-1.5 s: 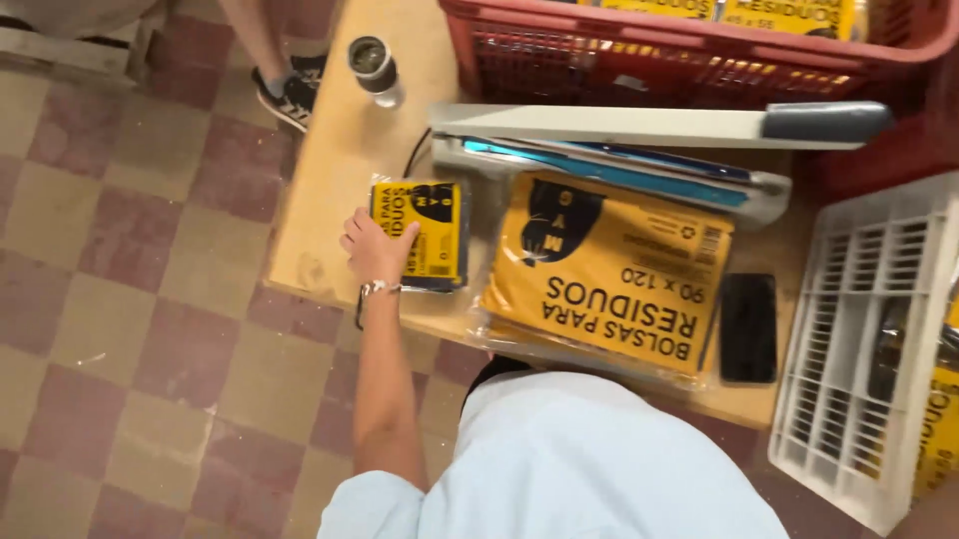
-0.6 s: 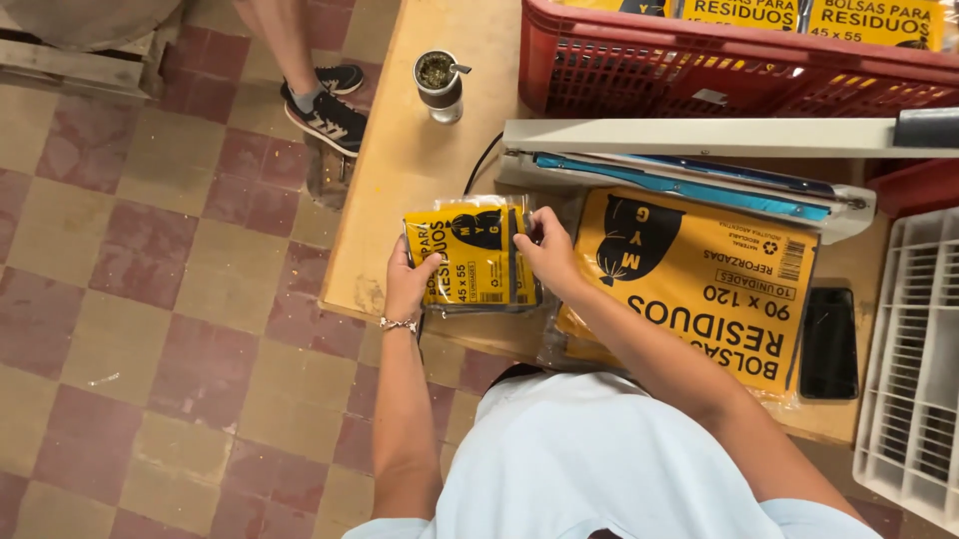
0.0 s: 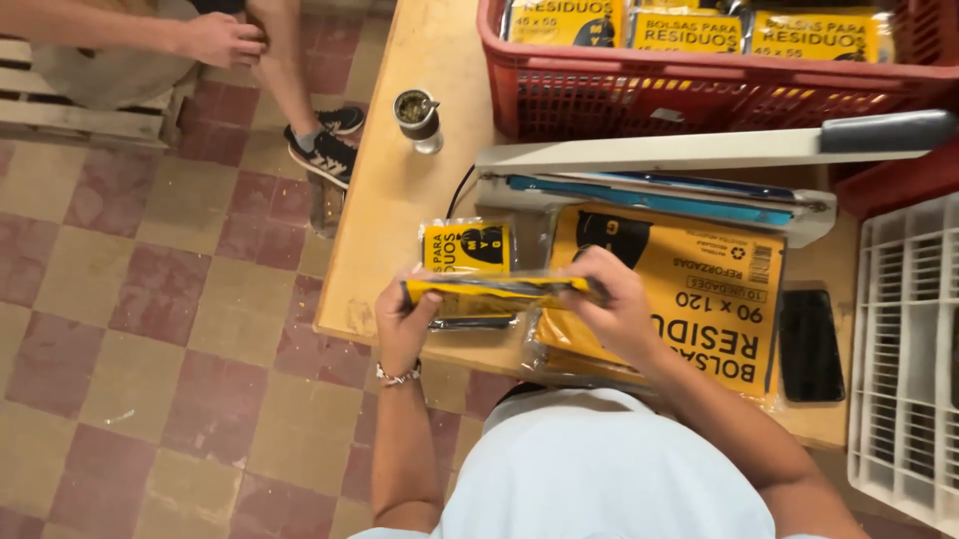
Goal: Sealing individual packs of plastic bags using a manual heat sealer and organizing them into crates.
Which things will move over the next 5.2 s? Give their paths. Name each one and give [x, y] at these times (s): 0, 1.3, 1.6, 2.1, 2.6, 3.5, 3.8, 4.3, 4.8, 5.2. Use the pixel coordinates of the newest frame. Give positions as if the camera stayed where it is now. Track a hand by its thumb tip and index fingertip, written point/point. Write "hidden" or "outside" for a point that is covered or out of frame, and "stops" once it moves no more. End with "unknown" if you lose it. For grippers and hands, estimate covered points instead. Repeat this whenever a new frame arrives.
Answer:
heat sealer lever arm: [719, 147] [719, 147] [719, 147] [719, 147] [719, 147] [719, 147] [719, 147] [692, 146] [644, 179] [637, 184]
small yellow bag pack: [472, 286] [591, 243] [611, 253] [593, 291] [589, 240] [579, 237] [577, 235] [581, 231] [577, 238] [576, 237]
small yellow bag pack: [536, 287] [703, 245] [719, 245] [719, 245] [719, 245] [709, 237] [705, 239] [699, 247] stops
left hand: [441, 291]/[438, 279] [554, 205]/[554, 202] [577, 224]/[571, 227] [534, 241]/[535, 247] [539, 198]/[533, 199] [533, 192]/[523, 193] [531, 191]/[522, 192] [541, 189]/[527, 192] [531, 198]/[518, 200] [551, 217]/[529, 217]
right hand: [555, 292]/[556, 278] [739, 222]/[778, 195] [666, 220]/[667, 200] [655, 264]/[653, 268] [644, 200]/[657, 196] [631, 252]/[659, 211] [631, 253]/[658, 211] [778, 87]/[784, 104] [726, 162]/[722, 154] [711, 173]/[723, 160]

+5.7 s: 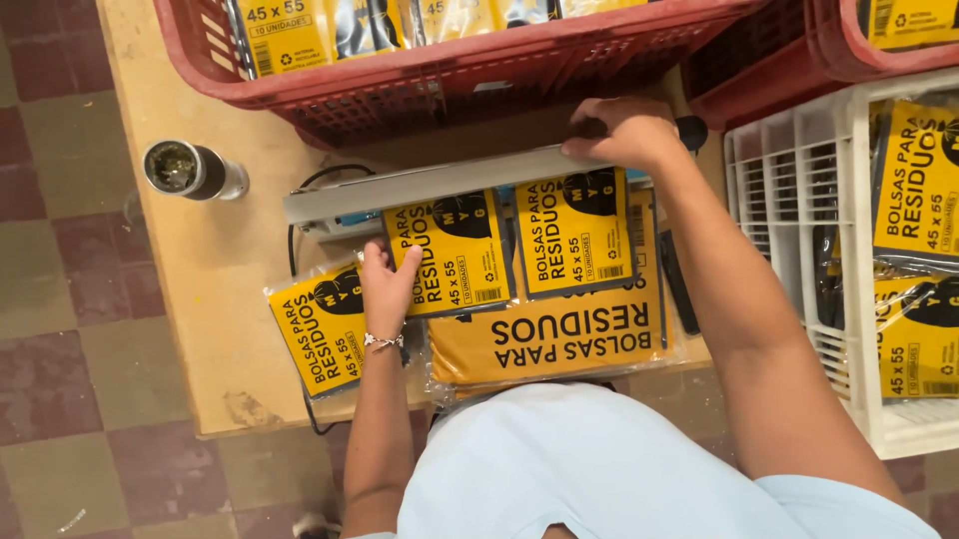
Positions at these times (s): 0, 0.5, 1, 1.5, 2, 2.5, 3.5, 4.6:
heat sealer lever arm: [494, 171] [496, 170] [494, 174] [505, 199] [544, 187] stops
small yellow bag pack: [450, 252] [448, 253] [446, 253] [444, 256] [439, 330] [615, 320] hidden hidden
small yellow bag pack: [574, 231] [574, 231] [574, 231] [574, 231] [540, 242] [693, 310] hidden hidden
small yellow bag pack: [325, 329] [325, 329] [325, 329] [325, 329] [325, 329] [325, 329] [336, 325] [369, 399]
left hand: [418, 246]/[390, 243] [418, 249]/[392, 243] [418, 250]/[386, 241] [411, 255]/[400, 259] [411, 335]/[404, 344] [573, 321]/[564, 306] [333, 321]/[278, 334] [315, 409]/[311, 387]
right hand: [567, 146]/[573, 123] [562, 145]/[573, 132] [560, 149]/[574, 128] [625, 131]/[622, 141] [562, 236]/[578, 226] [687, 347]/[688, 321] [820, 317]/[838, 294] [441, 385]/[423, 371]

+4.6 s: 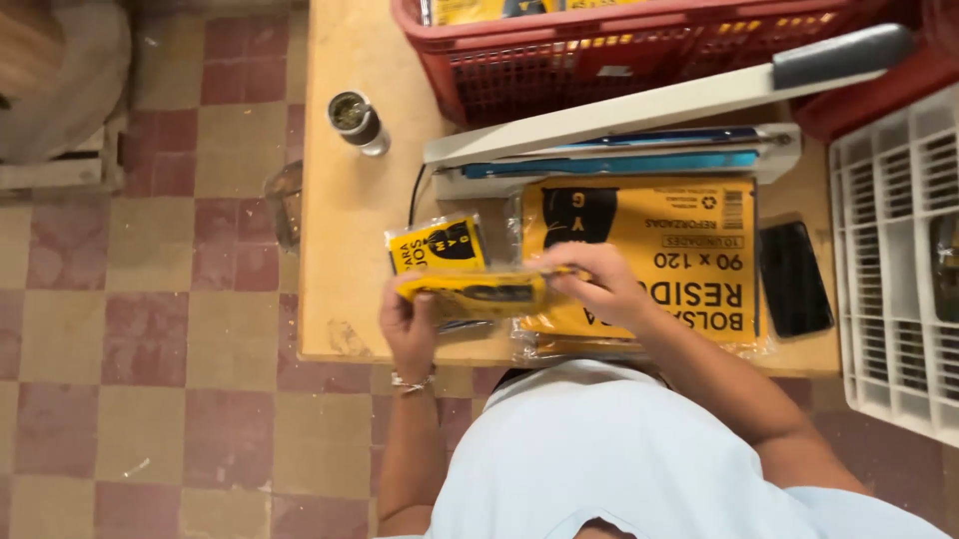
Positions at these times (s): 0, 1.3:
small yellow bag pack: [472, 292] [548, 219]
small yellow bag pack: [524, 284] [665, 214]
left hand: [426, 290]/[423, 277] [503, 187]/[505, 189]
right hand: [545, 277]/[529, 263] [708, 160]/[734, 139]

